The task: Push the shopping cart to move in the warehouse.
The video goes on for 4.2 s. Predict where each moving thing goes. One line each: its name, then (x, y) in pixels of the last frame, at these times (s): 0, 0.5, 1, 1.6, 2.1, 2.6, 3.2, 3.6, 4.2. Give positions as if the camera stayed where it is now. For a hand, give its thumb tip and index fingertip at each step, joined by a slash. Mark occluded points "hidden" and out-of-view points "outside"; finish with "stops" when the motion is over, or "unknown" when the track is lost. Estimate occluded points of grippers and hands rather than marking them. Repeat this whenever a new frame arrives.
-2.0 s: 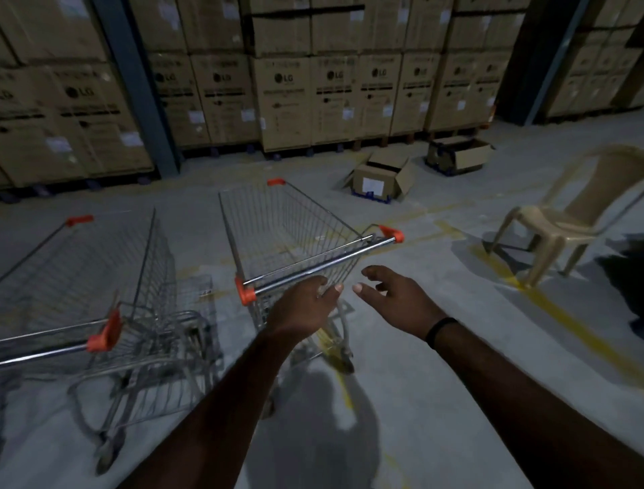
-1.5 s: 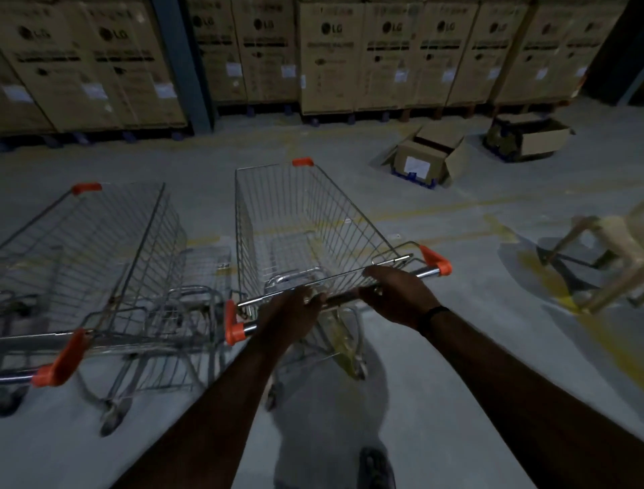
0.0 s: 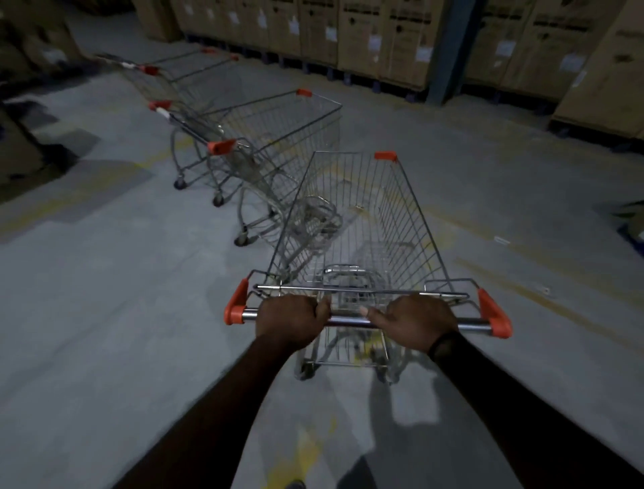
metal shopping cart with orange handle ends: (354, 242) (327, 295) (235, 310) (68, 307) outside outside outside outside outside
left hand: (327, 297)/(304, 310) (315, 376)/(291, 403) (262, 381)/(228, 380) (110, 367)/(98, 380) (3, 342)/outside outside outside outside outside
right hand: (361, 310)/(401, 326) (359, 383)/(394, 371) (294, 375)/(343, 359) (139, 354)/(203, 330) (38, 324)/(105, 302) outside/(35, 260) outside outside outside

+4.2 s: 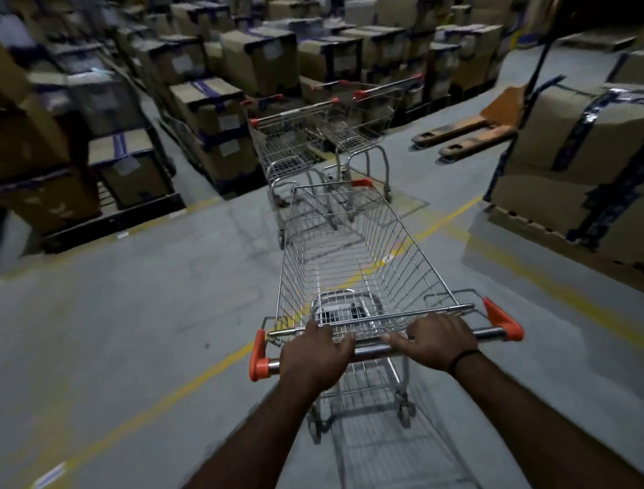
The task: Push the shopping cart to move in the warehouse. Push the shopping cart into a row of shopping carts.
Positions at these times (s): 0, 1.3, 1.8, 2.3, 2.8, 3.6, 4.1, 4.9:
metal shopping cart with orange handle ends: (347, 264) (206, 169) (188, 141) (175, 128) (171, 122) (191, 113) (194, 124) hidden
left hand: (352, 332)/(328, 334) (226, 204)/(214, 217) (203, 172)/(194, 186) (190, 156)/(183, 170) (184, 147)/(177, 160) (180, 142)/(169, 152) (145, 157)/(128, 162) outside
right hand: (382, 334)/(422, 342) (243, 199)/(272, 205) (220, 168)/(243, 176) (206, 152)/(228, 161) (200, 145)/(220, 155) (202, 143)/(212, 150) (152, 150)/(152, 150) outside

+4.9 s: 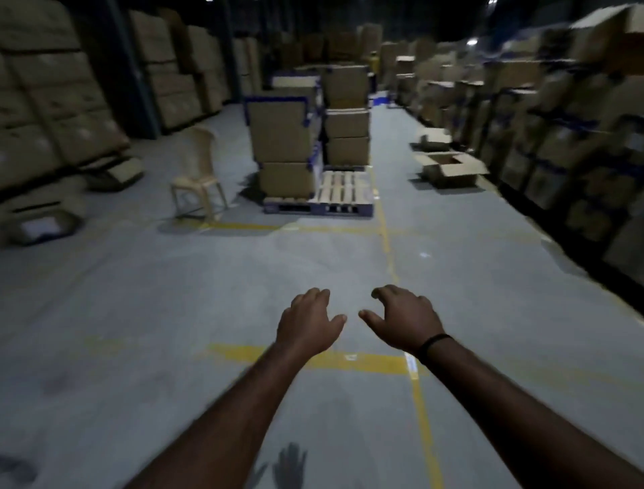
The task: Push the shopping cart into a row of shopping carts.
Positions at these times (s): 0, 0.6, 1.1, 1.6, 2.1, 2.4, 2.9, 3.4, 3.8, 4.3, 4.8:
left hand: (345, 311)/(325, 286) (196, 288)/(170, 282) (72, 313)/(27, 329) outside outside outside outside outside outside outside outside
right hand: (360, 307)/(372, 289) (200, 276)/(207, 264) (84, 290)/(84, 284) outside outside outside outside outside outside outside outside

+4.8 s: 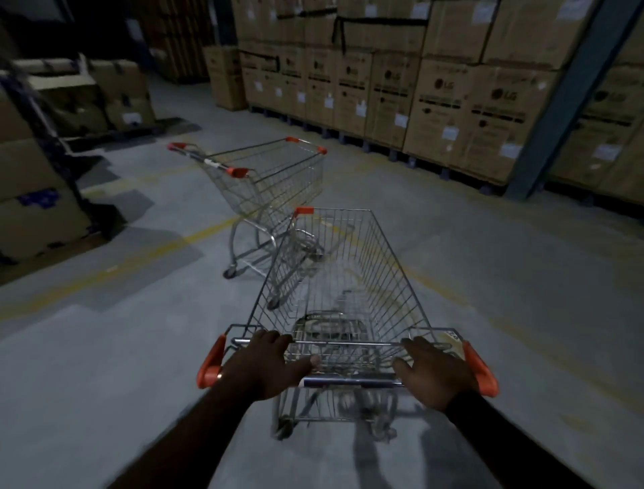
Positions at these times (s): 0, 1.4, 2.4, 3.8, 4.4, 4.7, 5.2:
metal shopping cart with orange handle ends: (337, 292) outside hidden hidden hidden hidden hidden
left hand: (317, 356)/(292, 337) outside unknown
right hand: (394, 353)/(401, 335) outside unknown

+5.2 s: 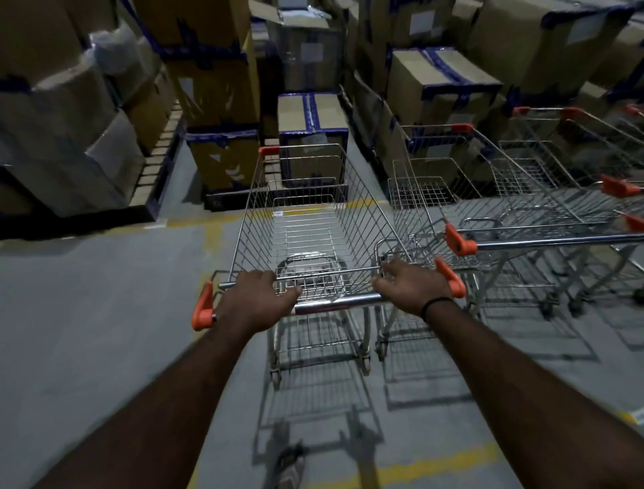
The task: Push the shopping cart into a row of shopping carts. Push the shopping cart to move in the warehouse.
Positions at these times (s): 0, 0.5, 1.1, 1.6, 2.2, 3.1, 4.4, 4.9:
metal shopping cart with orange handle ends: (314, 227) (304, 218) (301, 228) (301, 228) (301, 228) hidden hidden hidden
left hand: (299, 284)/(274, 274) (296, 279)/(275, 262) (355, 261)/(344, 256) (521, 322)/(507, 302) outside unknown
right hand: (372, 275)/(381, 261) (364, 263)/(373, 251) (380, 264)/(395, 261) (542, 333)/(560, 330) unknown

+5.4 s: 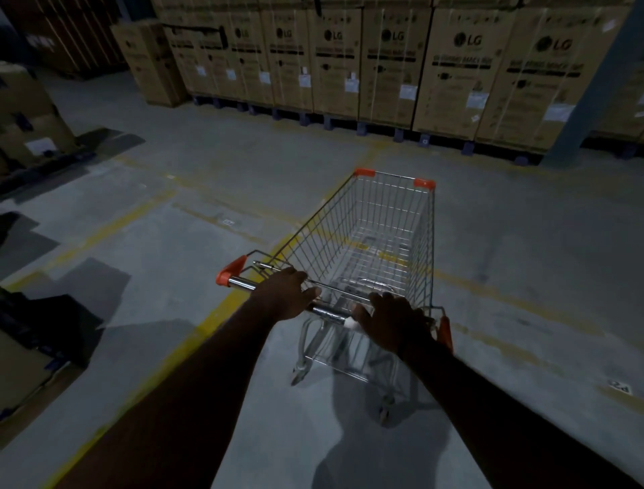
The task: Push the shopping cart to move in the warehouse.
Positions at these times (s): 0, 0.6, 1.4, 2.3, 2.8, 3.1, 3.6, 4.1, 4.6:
metal shopping cart with orange handle ends: (364, 252) (365, 257) (317, 263) (259, 323) (219, 419) outside outside outside hidden
left hand: (317, 289)/(302, 280) (318, 297)/(311, 289) (342, 334)/(308, 325) (387, 487)/(319, 477) outside outside outside unknown
right hand: (352, 307)/(368, 298) (354, 304)/(370, 299) (383, 329)/(383, 310) (423, 436)/(399, 396) outside outside outside unknown

